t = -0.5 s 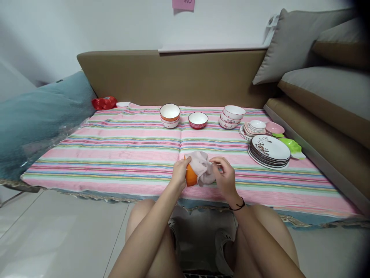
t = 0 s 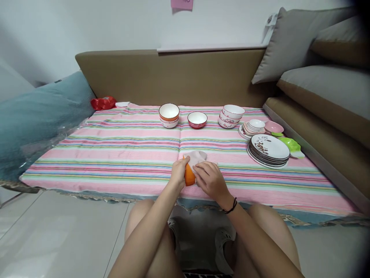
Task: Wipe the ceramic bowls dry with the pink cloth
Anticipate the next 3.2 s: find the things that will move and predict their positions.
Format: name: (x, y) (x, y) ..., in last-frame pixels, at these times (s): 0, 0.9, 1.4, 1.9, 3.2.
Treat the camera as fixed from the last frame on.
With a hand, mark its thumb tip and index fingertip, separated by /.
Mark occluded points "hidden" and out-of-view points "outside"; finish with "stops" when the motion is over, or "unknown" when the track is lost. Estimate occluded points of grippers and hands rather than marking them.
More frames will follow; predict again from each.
left hand: (194, 156)/(188, 163) (185, 154)/(184, 158) (194, 156)/(188, 164) (185, 154)/(180, 162) (190, 154)/(187, 162)
right hand: (197, 173)/(193, 168) (197, 180)/(192, 176) (196, 179)/(192, 169) (195, 180)/(192, 174) (201, 170)/(203, 172)

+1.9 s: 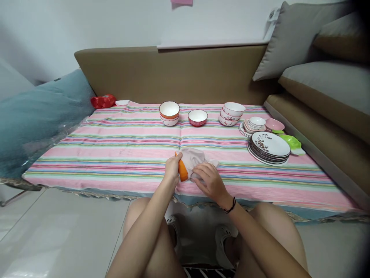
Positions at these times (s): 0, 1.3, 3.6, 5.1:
pink cloth: (195, 161) (199, 162) (200, 167) (199, 167)
left hand: (185, 151)/(181, 159) (190, 151)/(187, 159) stops
right hand: (195, 177)/(192, 171) (201, 167)/(203, 169) unknown

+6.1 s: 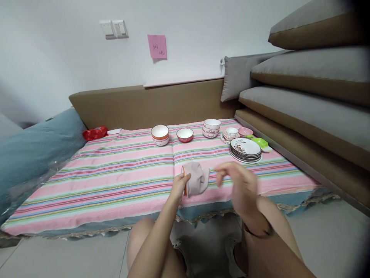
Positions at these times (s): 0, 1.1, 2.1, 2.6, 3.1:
orange ceramic bowl: (186, 181) (195, 174) (208, 155) (206, 150) (200, 149)
pink cloth: (197, 178) hidden (216, 174) (214, 167) (210, 158)
left hand: (192, 174)/(190, 179) (210, 188)/(197, 188) (193, 147)/(198, 146) (191, 147)/(200, 144) (186, 148)/(191, 151)

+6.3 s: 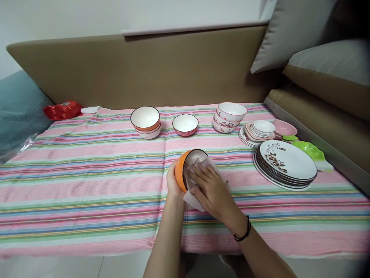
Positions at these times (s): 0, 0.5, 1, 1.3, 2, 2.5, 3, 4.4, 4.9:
orange ceramic bowl: (190, 170) (185, 168) (187, 171) (202, 160) (187, 167) (188, 161) (183, 163) (183, 167) (188, 166)
pink cloth: (200, 182) (195, 181) (198, 182) (204, 178) (195, 178) (193, 179) (191, 178) (192, 182) (195, 188)
left hand: (179, 160)/(184, 158) (171, 159)/(176, 156) (171, 160)/(178, 160) (191, 160)/(193, 157) (171, 157)/(185, 158) (175, 154)/(184, 155) (164, 157)/(178, 155) (169, 156)/(179, 157) (173, 157)/(183, 163)
right hand: (189, 188)/(187, 173) (186, 202)/(183, 186) (198, 195)/(184, 193) (209, 172)/(208, 174) (201, 184)/(188, 170) (190, 185)/(187, 163) (195, 190)/(181, 178) (191, 190)/(183, 176) (193, 193)/(195, 200)

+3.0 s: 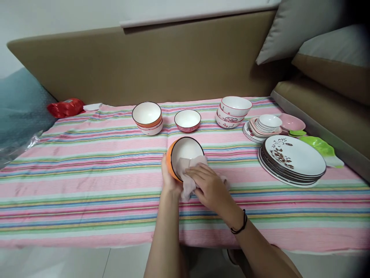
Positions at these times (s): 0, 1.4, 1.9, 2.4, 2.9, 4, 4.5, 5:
orange ceramic bowl: (185, 159) (185, 163) (190, 163) (193, 160) (190, 164) hidden hidden hidden
pink cloth: (193, 175) (194, 179) (197, 185) (196, 189) (197, 183) (192, 190) (196, 190) (196, 186)
left hand: (166, 154)/(179, 151) (171, 152)/(181, 154) (174, 153)/(185, 159) (178, 153)/(193, 158) (176, 154)/(189, 158) unknown
right hand: (197, 186)/(182, 174) (194, 186)/(185, 172) (195, 190)/(197, 196) (200, 186)/(195, 188) (199, 192)/(186, 181) (191, 196)/(184, 178) (177, 204)/(173, 174) (194, 184)/(185, 177)

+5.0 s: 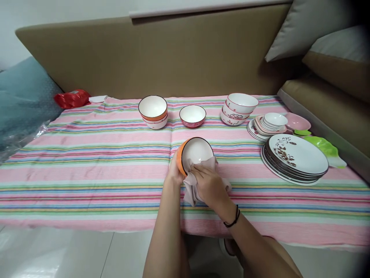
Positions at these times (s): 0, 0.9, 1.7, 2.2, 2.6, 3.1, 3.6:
orange ceramic bowl: hidden (207, 161) (204, 159) (201, 156) (208, 162) (205, 176) (191, 156)
pink cloth: (198, 179) (200, 181) (205, 182) (205, 178) (207, 180) (210, 190) (203, 176)
right hand: (197, 177)/(188, 170) (201, 183)/(200, 168) (215, 166)/(213, 162) (219, 162)/(216, 167) (223, 156)/(220, 149) (214, 160)/(210, 144) (218, 160)/(218, 162)

